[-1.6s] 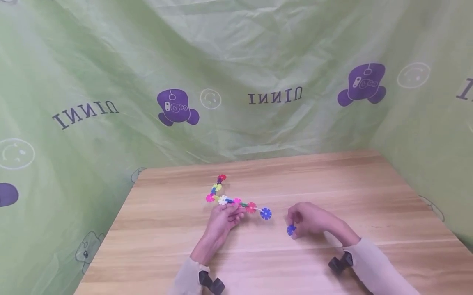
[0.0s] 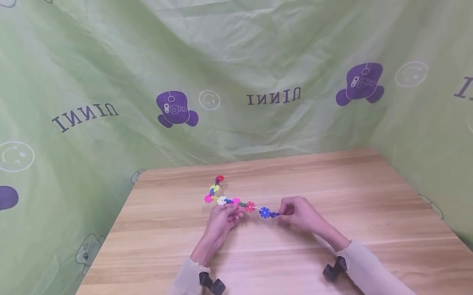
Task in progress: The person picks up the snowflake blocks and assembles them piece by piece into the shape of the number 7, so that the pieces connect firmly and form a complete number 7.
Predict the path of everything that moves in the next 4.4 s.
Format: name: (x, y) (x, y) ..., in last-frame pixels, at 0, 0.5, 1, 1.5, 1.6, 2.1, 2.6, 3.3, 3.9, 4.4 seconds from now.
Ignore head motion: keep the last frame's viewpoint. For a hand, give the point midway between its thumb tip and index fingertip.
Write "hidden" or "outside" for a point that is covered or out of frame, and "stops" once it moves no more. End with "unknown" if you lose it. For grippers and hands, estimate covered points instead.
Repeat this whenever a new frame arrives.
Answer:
multicolored snowflake block chain: (222, 201) (222, 200) (224, 204) (223, 202) (223, 202) (226, 201) (244, 199) (249, 196) (251, 196) (254, 199)
blue snowflake block: (274, 215) (274, 215) (274, 213) (273, 217) (273, 217) (272, 226) (268, 246) (269, 245) (271, 245) (264, 238)
left hand: (239, 206) (239, 207) (242, 210) (240, 208) (240, 207) (241, 208) (251, 212) (254, 209) stops
right hand: (279, 221) (279, 221) (279, 220) (276, 225) (275, 224) (272, 218) (265, 204) (251, 201) stops

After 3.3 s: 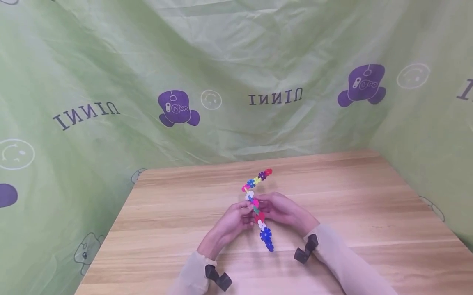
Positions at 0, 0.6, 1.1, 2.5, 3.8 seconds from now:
multicolored snowflake block chain: (250, 196) (252, 196) (255, 199) (258, 199) (260, 201)
left hand: (254, 209) (258, 211) (257, 212) (233, 180) (233, 187)
right hand: (252, 201) (255, 203) (255, 202) (259, 208) (265, 213)

